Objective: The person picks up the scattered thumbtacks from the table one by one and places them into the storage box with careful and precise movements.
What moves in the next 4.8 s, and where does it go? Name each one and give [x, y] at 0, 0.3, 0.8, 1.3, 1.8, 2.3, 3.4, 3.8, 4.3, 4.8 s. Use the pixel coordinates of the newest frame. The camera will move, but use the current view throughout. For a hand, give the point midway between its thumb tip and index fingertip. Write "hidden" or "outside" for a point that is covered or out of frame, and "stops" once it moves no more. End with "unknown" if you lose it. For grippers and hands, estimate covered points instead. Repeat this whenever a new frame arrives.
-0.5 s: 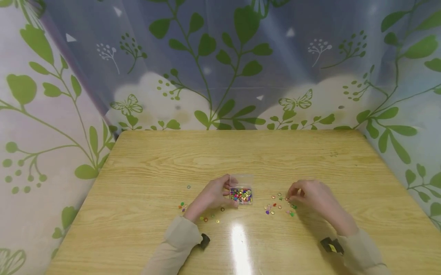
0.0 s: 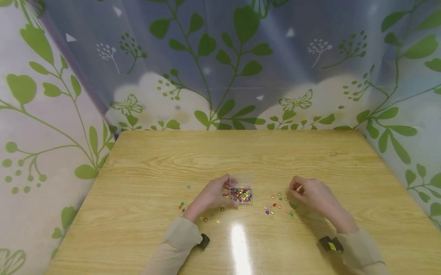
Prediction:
small metallic thumbtack: [288, 192] [276, 188] [254, 187] [248, 187] hidden hidden hidden hidden hidden hidden
reddish metallic thumbtack: hidden hidden hidden hidden hidden hidden [272, 185] [255, 185] hidden hidden
right hand: [287, 189] [274, 186] [254, 185] [250, 185] [264, 182] [282, 191] [271, 183] [255, 183] [256, 182] [278, 185]

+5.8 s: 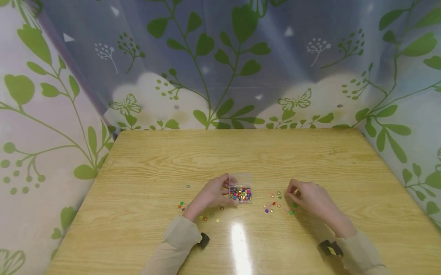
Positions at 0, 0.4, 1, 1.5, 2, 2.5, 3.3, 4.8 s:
shiny metallic thumbtack: [287, 193] [276, 191] [253, 188] hidden hidden hidden hidden hidden
green thumbtack: [295, 205] [295, 205] [295, 205] [295, 205] [295, 205] [295, 205] [290, 198] hidden
right hand: [284, 193] [274, 189] [253, 186] [251, 188] [272, 185] [287, 198] [286, 195] [259, 186]

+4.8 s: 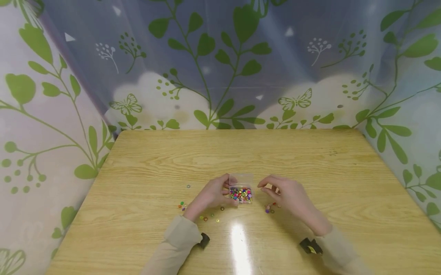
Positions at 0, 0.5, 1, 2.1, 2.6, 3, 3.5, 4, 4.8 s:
silver thumbtack: hidden [294, 201] [293, 200] [258, 189] [248, 189] hidden hidden hidden hidden
bright green thumbtack: [291, 213] [291, 213] [291, 213] [291, 213] [291, 213] [291, 213] [291, 213] [290, 211] [272, 193]
right hand: [259, 186] [285, 191] [289, 196] [259, 187] [250, 189] [268, 185] [283, 202] [286, 207] [271, 191]

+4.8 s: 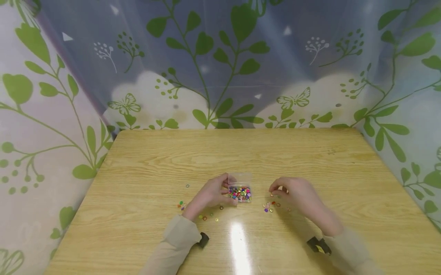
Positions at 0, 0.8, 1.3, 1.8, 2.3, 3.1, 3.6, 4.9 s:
bright green thumbtack: [271, 192] [248, 184] hidden hidden hidden hidden hidden hidden
pale pink thumbtack: [286, 209] [286, 209] [286, 209] [286, 209] [281, 193] [251, 184] [245, 182] hidden
silver thumbtack: [278, 192] [278, 192] [278, 192] [278, 192] [278, 192] hidden hidden [273, 182]
right hand: [270, 190] [249, 184] [275, 188] [284, 206] [280, 192] [251, 183] [247, 181] [272, 181]

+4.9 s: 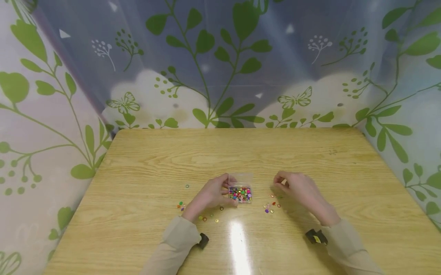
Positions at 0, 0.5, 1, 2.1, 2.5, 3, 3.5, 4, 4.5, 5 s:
silver thumbtack: [274, 183] [252, 183] hidden hidden hidden hidden hidden hidden hidden hidden
green metallic thumbtack: hidden hidden hidden [275, 191] [265, 190] [248, 189] hidden hidden hidden hidden
gold thumbtack: [272, 196] [272, 196] [272, 196] [272, 196] [272, 196] [272, 196] [272, 196] [271, 194] [266, 189] [245, 189]
right hand: [273, 182] [253, 183] [253, 183] [273, 188] [264, 188] [249, 188] [259, 181] [269, 191] [266, 188] [245, 188]

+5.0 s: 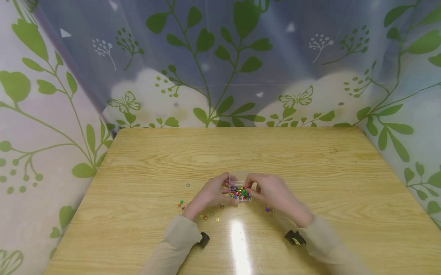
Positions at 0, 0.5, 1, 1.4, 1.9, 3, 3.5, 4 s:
gold thumbtack: [246, 188] [235, 186] hidden hidden hidden hidden hidden hidden
red thumbtack: [274, 202] [274, 202] [274, 202] [273, 201] [270, 191] hidden hidden hidden
copper thumbtack: [279, 204] [279, 204] [279, 204] [279, 204] [279, 204] [279, 204] [279, 204] [270, 193]
right hand: [246, 187] [236, 186] [256, 183] [270, 198] [269, 190] [261, 185] [275, 200] [270, 192]

